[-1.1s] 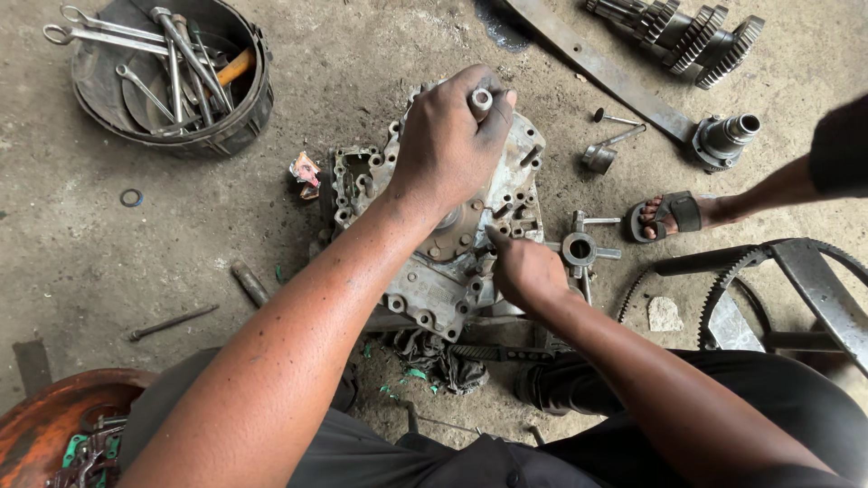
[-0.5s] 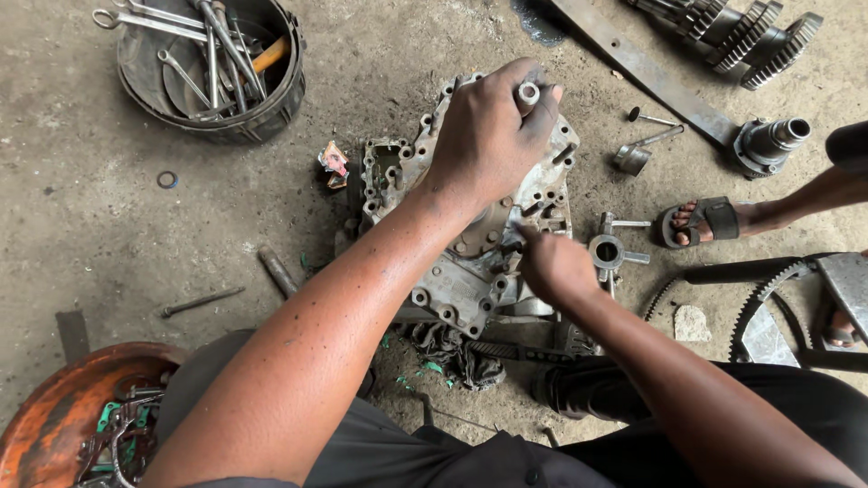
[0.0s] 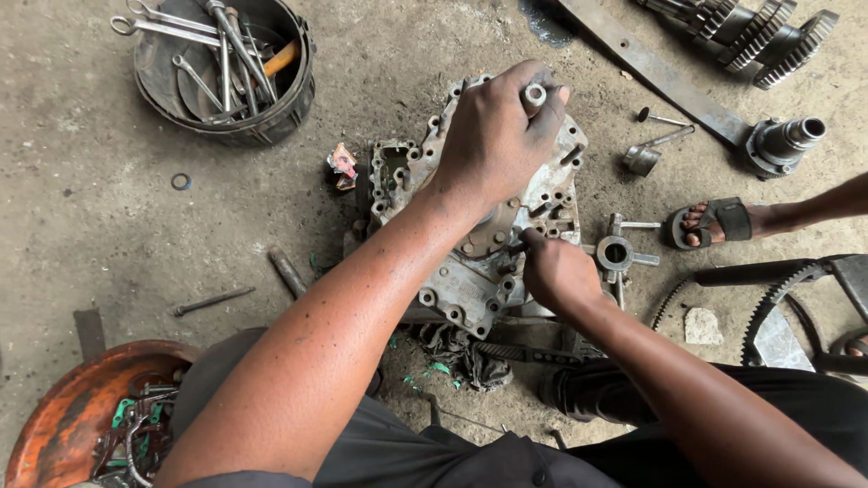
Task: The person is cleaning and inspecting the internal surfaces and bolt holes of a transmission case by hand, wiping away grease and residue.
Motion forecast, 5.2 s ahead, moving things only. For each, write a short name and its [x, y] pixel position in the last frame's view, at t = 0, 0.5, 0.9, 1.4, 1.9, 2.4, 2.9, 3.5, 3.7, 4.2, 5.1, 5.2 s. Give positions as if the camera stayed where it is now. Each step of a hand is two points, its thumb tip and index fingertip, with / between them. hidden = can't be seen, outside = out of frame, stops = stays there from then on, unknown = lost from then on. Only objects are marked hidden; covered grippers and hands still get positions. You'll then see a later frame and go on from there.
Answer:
right hand: [550, 247]/[531, 223] [546, 246]/[529, 228] [545, 242]/[532, 233] [556, 249]/[539, 225] [580, 230]/[553, 217] [563, 232]/[543, 218] [558, 235]/[543, 227] [559, 248]/[536, 225] [555, 246]/[537, 228] stops

